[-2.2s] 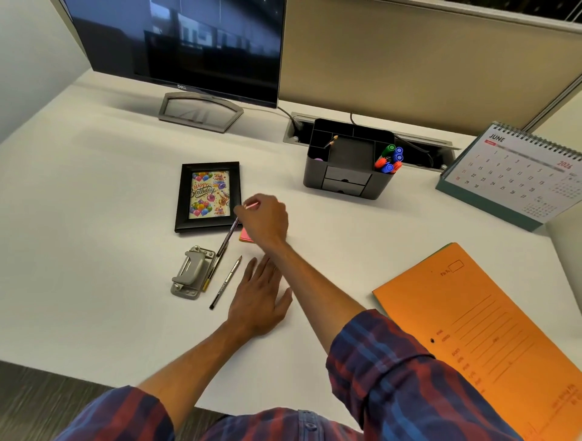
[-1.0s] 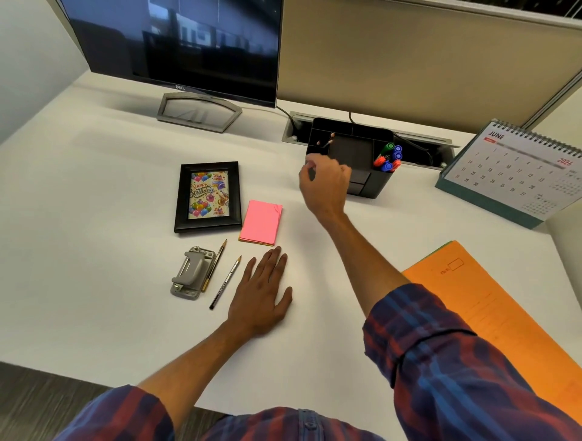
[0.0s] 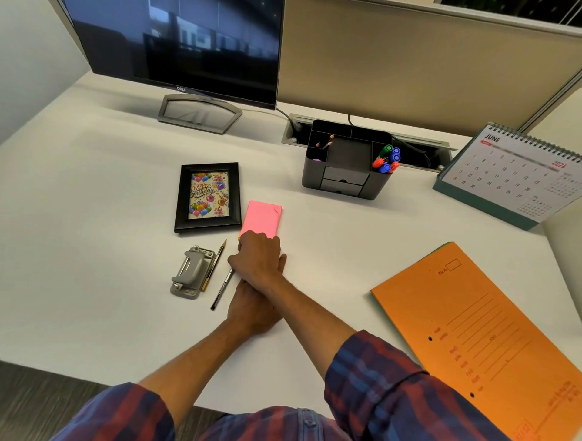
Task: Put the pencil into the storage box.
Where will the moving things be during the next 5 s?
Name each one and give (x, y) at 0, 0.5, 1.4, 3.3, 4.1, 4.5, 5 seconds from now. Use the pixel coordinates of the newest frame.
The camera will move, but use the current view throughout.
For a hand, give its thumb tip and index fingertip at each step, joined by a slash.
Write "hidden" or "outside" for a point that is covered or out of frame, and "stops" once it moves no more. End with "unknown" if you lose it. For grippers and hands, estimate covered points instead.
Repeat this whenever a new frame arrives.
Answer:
black and silver pencil: (224, 286) (240, 242) (328, 136) hidden hidden hidden hidden
black and yellow pencil: (215, 265) (215, 265) (215, 265) (235, 250) (327, 120) (324, 141) hidden
right hand: (237, 255)/(241, 253) (246, 213)/(249, 213) (340, 123)/(338, 124) (227, 223)/(236, 229) (340, 110)/(343, 110) (337, 121)/(335, 124) (283, 188)/(288, 180)

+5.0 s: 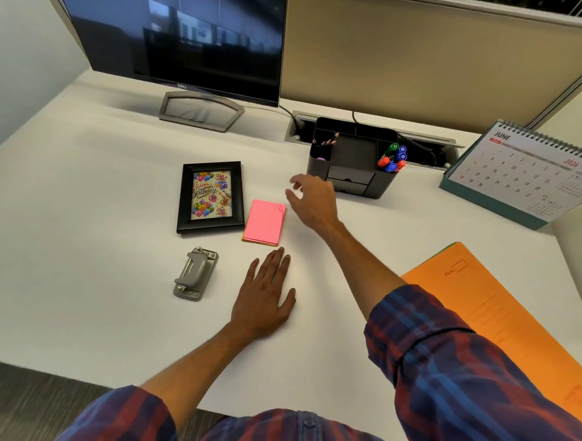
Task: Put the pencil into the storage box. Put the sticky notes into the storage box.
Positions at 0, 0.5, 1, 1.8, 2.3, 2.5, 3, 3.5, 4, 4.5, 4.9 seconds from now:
pink sticky note pad: (264, 222) (261, 222) (270, 205) (392, 105) (381, 128) (380, 133) stops
pink sticky note pad: hidden hidden (266, 225) (266, 225) (266, 225) (266, 225) (266, 225) (263, 225) (278, 202) (388, 95) (395, 113)
right hand: (287, 188)/(292, 179) (261, 224)/(277, 203) (279, 193)/(281, 189) (404, 95)/(406, 89) (395, 117)/(391, 116) (392, 117)/(389, 115) (302, 181)/(302, 175) (264, 229)/(277, 206) (289, 191)/(283, 183) (409, 91)/(401, 86) (408, 102)/(408, 97)

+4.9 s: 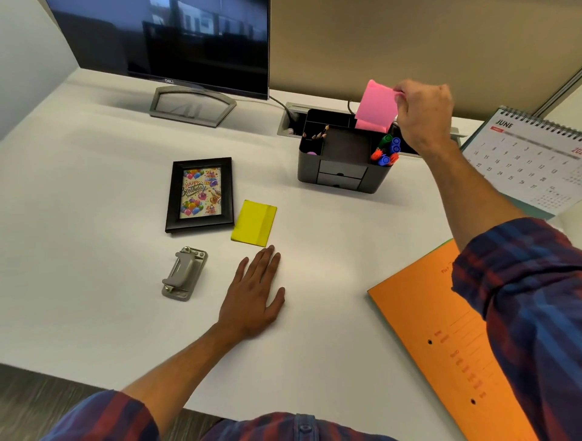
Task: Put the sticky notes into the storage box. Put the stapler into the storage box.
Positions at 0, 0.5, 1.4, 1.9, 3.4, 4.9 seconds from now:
pink sticky note pad: (377, 105) (367, 122) stops
yellow sticky note pad: (254, 223) (254, 223) (254, 223) (254, 222) (372, 110) (365, 128)
right hand: (400, 91)/(400, 85) (397, 111)/(397, 99) (262, 216)/(272, 193) (257, 229)/(273, 203) (388, 99)/(386, 89) (255, 196)/(256, 191)

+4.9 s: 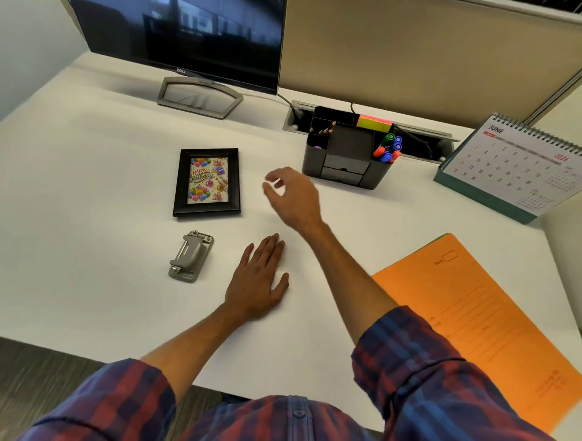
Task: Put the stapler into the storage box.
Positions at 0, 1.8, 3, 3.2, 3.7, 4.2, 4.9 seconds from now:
gray metal hole punch: (191, 256) (219, 222) (344, 88) (343, 92) (338, 100) (335, 106) (327, 114)
left hand: (285, 273)/(281, 241) (285, 276)/(275, 249) (287, 256)/(282, 224) stops
right hand: (266, 183)/(267, 178) (211, 217)/(229, 193) (341, 97)/(351, 72) (340, 102)/(348, 76) (333, 104)/(343, 80) (330, 117)/(337, 97) (346, 105)/(341, 109)

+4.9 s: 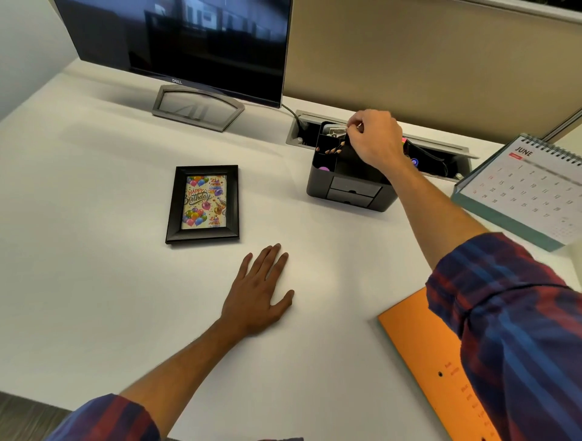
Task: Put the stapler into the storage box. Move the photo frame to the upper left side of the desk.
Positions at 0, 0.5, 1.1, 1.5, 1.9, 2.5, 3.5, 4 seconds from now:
black photo frame with birthday card: (205, 203) (205, 203) (205, 203) (205, 203) (205, 203) (203, 202) (167, 166) (157, 161)
left hand: (290, 290)/(284, 253) (290, 290)/(284, 253) (290, 290)/(284, 253) (284, 287)/(280, 260) (220, 241)/(209, 227) (189, 222)/(162, 210) (156, 198)/(147, 181) (155, 198)/(148, 170)
right hand: (356, 124)/(349, 127) (348, 178)/(348, 164) (347, 175)/(349, 164) (328, 183)/(330, 172) (265, 223)/(272, 216) (228, 220)/(242, 220) (211, 195)/(213, 184) (200, 186)/(205, 176)

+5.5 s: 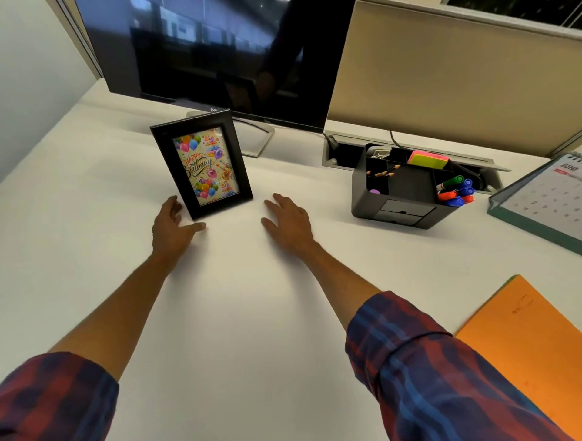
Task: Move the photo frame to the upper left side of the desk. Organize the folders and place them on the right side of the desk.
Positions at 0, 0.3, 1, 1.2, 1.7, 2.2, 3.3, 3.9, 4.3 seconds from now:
orange folder: (537, 356) (537, 356) (537, 356) (537, 356) (537, 356) (518, 375) (487, 339) (417, 322) (405, 317)
left hand: (205, 225)/(178, 200) (214, 257)/(198, 237) (296, 323)/(270, 298) (337, 350)/(316, 319) (417, 381)/(391, 346) (505, 428)/(470, 367) (499, 373)/(478, 340) (408, 355)/(395, 324) (395, 348)/(381, 317)
right hand: (265, 219)/(269, 200) (286, 245)/(290, 224) (380, 326)/(377, 313) (454, 339)/(453, 316) (578, 372)/outside outside outside (567, 369)/(574, 352) (562, 390)/outside

